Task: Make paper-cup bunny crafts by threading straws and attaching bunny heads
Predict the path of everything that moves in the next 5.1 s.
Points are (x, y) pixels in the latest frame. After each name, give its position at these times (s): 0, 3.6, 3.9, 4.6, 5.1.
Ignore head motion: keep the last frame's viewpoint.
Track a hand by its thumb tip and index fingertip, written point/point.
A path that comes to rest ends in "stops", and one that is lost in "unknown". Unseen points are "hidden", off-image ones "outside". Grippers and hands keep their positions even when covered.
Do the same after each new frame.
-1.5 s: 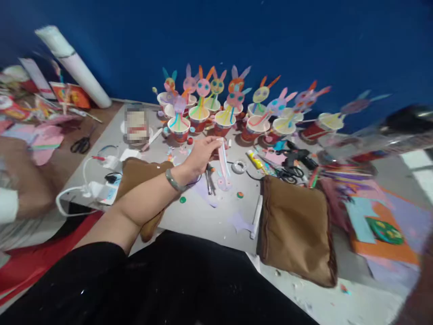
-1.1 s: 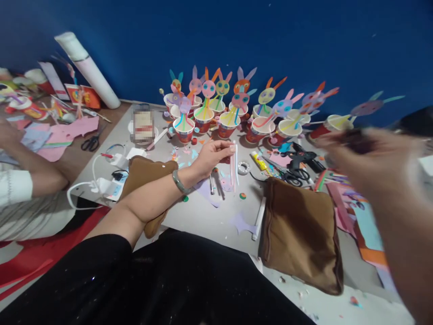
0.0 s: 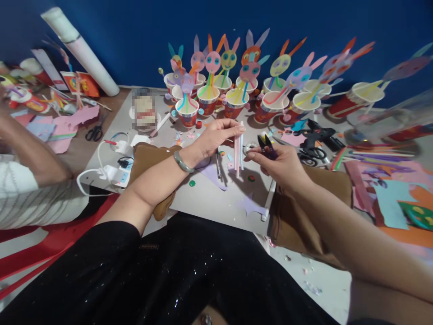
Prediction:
bunch of pale pink and white straws: (238, 152) (217, 162) stops
small dark thread snips: (268, 148) hidden (379, 69) (284, 120) (262, 142)
red printed paper cup: hidden hidden (302, 86) (235, 127) (234, 136)
pink crumpled cap-like piece: hidden hidden (263, 102) (243, 124) (245, 132)
left hand: (255, 123)/(240, 132) (228, 147)/(234, 148) (236, 144)/(233, 149) (251, 140)/(241, 116) (242, 144)/(238, 127)

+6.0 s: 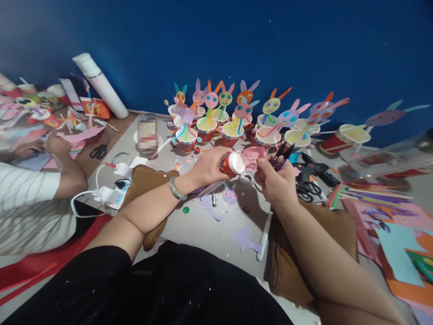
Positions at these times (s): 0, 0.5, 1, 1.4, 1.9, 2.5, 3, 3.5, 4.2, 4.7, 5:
small dark thread snips: (281, 157) (300, 156) (306, 255) (259, 170) (263, 159) (246, 165) (242, 171) (225, 168) stops
red printed paper cup: (230, 163) (233, 161) (235, 164) (233, 166) (237, 145) (226, 151) (215, 141) (219, 146) (219, 147) stops
pink crumpled cap-like piece: (252, 159) (263, 160) hidden hidden hidden hidden hidden hidden hidden hidden hidden
left hand: (232, 175)/(233, 156) (239, 174)/(236, 152) (246, 182)/(241, 155) (242, 180)/(241, 152) (241, 160)/(234, 139) (236, 156)/(239, 153) (209, 128)/(226, 140) (211, 131)/(230, 146) (218, 139)/(231, 147) (210, 134)/(227, 145) (212, 136)/(226, 146)
right hand: (257, 157)/(265, 163) (266, 155)/(278, 164) (289, 273)/(291, 257) (229, 178)/(241, 150) (237, 160)/(252, 151) (222, 169)/(234, 162) (248, 157)/(230, 173) (222, 170)/(224, 181) (225, 167)/(226, 181) (225, 165)/(226, 179) (225, 163)/(227, 180)

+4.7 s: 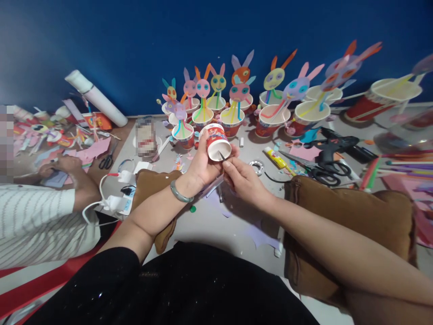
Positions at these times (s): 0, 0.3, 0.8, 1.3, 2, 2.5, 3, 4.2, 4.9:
small dark thread snips: (224, 160) (223, 159) (223, 159) (223, 158) (223, 158) (233, 136) (226, 138) (228, 138) (232, 138)
red printed paper cup: (216, 142) (216, 143) (216, 144) (216, 144) (216, 144) (227, 119) (220, 123) (220, 124) (215, 121)
left hand: (204, 127)/(225, 136) (207, 129)/(224, 137) (210, 128)/(224, 138) (209, 127)/(224, 137) (210, 128)/(222, 140) (217, 104)/(230, 109) (212, 106)/(227, 113) (215, 103)/(228, 117) (216, 106)/(224, 122)
right hand: (221, 159)/(227, 174) (221, 157)/(229, 174) (221, 157)/(229, 174) (220, 158)/(228, 174) (221, 159)/(227, 173) (228, 137)/(238, 153) (222, 136)/(234, 152) (225, 136)/(235, 152) (234, 144)/(236, 139)

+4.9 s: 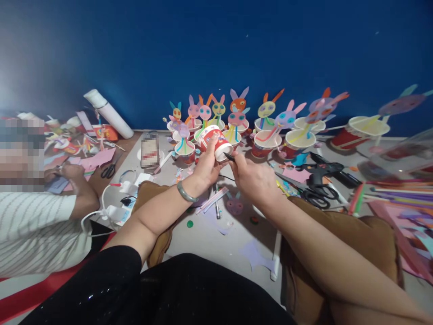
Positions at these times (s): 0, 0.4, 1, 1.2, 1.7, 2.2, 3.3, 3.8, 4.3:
small dark thread snips: (230, 157) (229, 158) (231, 156) (231, 157) (236, 164) (240, 155) (237, 158) (242, 159) (240, 155)
red printed paper cup: (215, 142) (216, 139) (215, 139) (214, 138) (219, 135) (222, 133) (219, 136) (224, 135) hidden
left hand: (216, 129)/(223, 143) (220, 129)/(225, 142) (222, 130)/(223, 138) (220, 130)/(221, 137) (222, 141)/(223, 136) (234, 140)/(225, 118) (239, 145)/(234, 127) (239, 138)/(235, 125) unknown
right hand: (231, 163)/(234, 158) (225, 157)/(231, 170) (231, 161)/(234, 165) (226, 161)/(230, 165) (227, 154)/(233, 167) (233, 158)/(240, 165) (230, 159)/(239, 167) (234, 160)/(241, 165) (237, 158)/(244, 165)

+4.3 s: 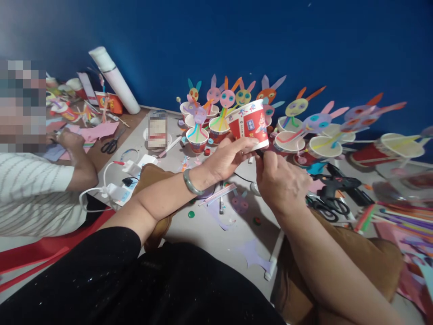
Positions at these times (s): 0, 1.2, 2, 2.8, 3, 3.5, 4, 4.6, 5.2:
small dark thread snips: (260, 153) (261, 151) (252, 155) (293, 149) (294, 148) (295, 149) (293, 150) (287, 152) (309, 150)
red printed paper cup: hidden (248, 127) (242, 128) (259, 140) (269, 142) (267, 143) (266, 145) (263, 146) (259, 143)
right hand: (256, 156)/(262, 165) (256, 155)/(258, 157) (246, 158)/(254, 169) (255, 159)/(277, 154) (261, 156)/(281, 157) (263, 158)/(286, 160) (266, 160)/(281, 162) (263, 158)/(280, 165) (280, 151)/(287, 161)

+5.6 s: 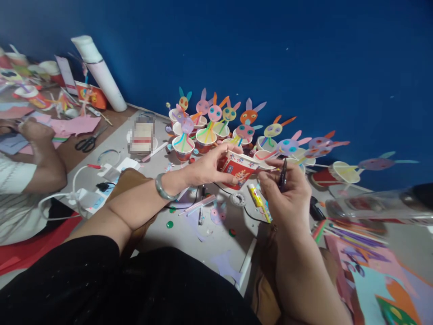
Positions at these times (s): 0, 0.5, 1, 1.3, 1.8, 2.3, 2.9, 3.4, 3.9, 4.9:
small dark thread snips: (283, 177) (269, 175) (276, 173) (255, 173) (250, 184) (244, 177) (243, 176) (241, 176) (243, 184) (244, 187)
red printed paper cup: (241, 170) (233, 184) (232, 180) (225, 179) (226, 177) (225, 176) (224, 176) (226, 177) (228, 188) (230, 190)
left hand: (244, 185)/(241, 154) (244, 168)/(240, 173) (239, 168)/(234, 171) (233, 163)/(232, 170) (231, 161)/(228, 169) (229, 161)/(227, 169) (231, 162)/(229, 170) (233, 165)/(230, 171) (240, 171)/(231, 176) (238, 175)/(237, 182)
right hand: (257, 171)/(263, 166) (249, 173)/(251, 177) (257, 172)/(260, 171) (246, 181)/(251, 182) (239, 187)/(243, 187) (241, 182)/(242, 187) (239, 182)/(241, 188) (240, 182)/(241, 188) (240, 187)/(247, 195) (242, 190)/(251, 198)

